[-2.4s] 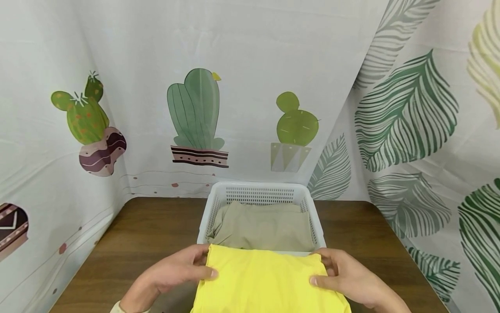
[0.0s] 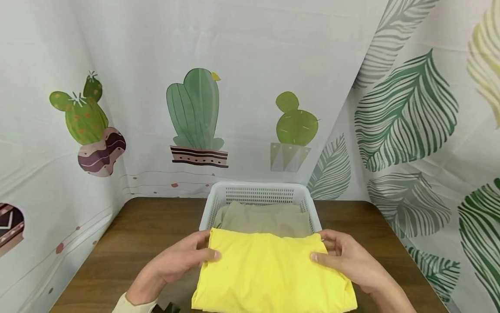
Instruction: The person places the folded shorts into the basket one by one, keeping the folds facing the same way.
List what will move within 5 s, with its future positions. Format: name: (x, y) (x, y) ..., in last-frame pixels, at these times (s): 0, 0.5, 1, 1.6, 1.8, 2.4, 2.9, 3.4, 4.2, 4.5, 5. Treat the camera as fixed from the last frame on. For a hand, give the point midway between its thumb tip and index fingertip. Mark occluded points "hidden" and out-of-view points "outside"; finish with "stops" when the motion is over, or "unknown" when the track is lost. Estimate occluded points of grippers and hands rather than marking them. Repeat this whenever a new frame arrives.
folded yellow shorts: (270, 270) (270, 266) (272, 264) (273, 258) (272, 256) (272, 250) (273, 246) (273, 241) (275, 234) (275, 231) (274, 227)
left hand: (223, 250) (224, 246) (227, 242) (227, 237) (227, 235) (228, 230) (228, 228) (228, 222) (225, 218) (226, 218) (225, 214)
right hand: (315, 248) (318, 244) (320, 240) (322, 234) (320, 233) (318, 230) (315, 227) (315, 222) (316, 218) (316, 215) (314, 211)

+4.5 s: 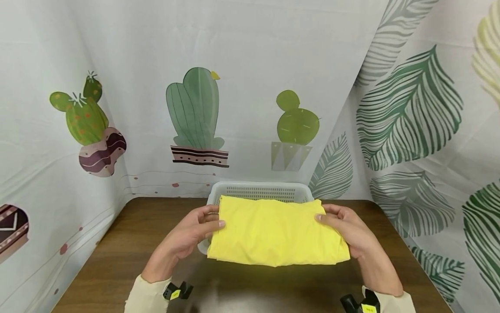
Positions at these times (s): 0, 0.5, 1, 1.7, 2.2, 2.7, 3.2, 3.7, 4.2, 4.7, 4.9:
folded yellow shorts: (276, 231) (275, 227) (273, 224) (271, 220) (271, 218) (269, 218) (268, 219) (266, 220) stops
left hand: (227, 218) (225, 214) (226, 210) (225, 207) (227, 205) (226, 206) stops
right hand: (317, 214) (315, 210) (314, 208) (311, 205) (311, 204) (308, 204) (306, 204) (304, 205) stops

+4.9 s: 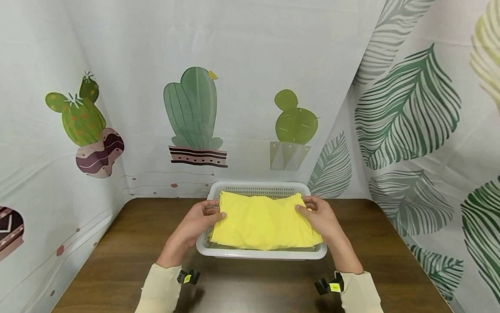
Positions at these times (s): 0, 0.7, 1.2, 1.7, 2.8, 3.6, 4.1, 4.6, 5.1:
left hand: (225, 210) (224, 210) (224, 211) (224, 211) (223, 213) (224, 215) (224, 215) (222, 217) (220, 219)
right hand: (301, 204) (301, 206) (301, 207) (303, 210) (304, 211) (305, 211) (306, 213) stops

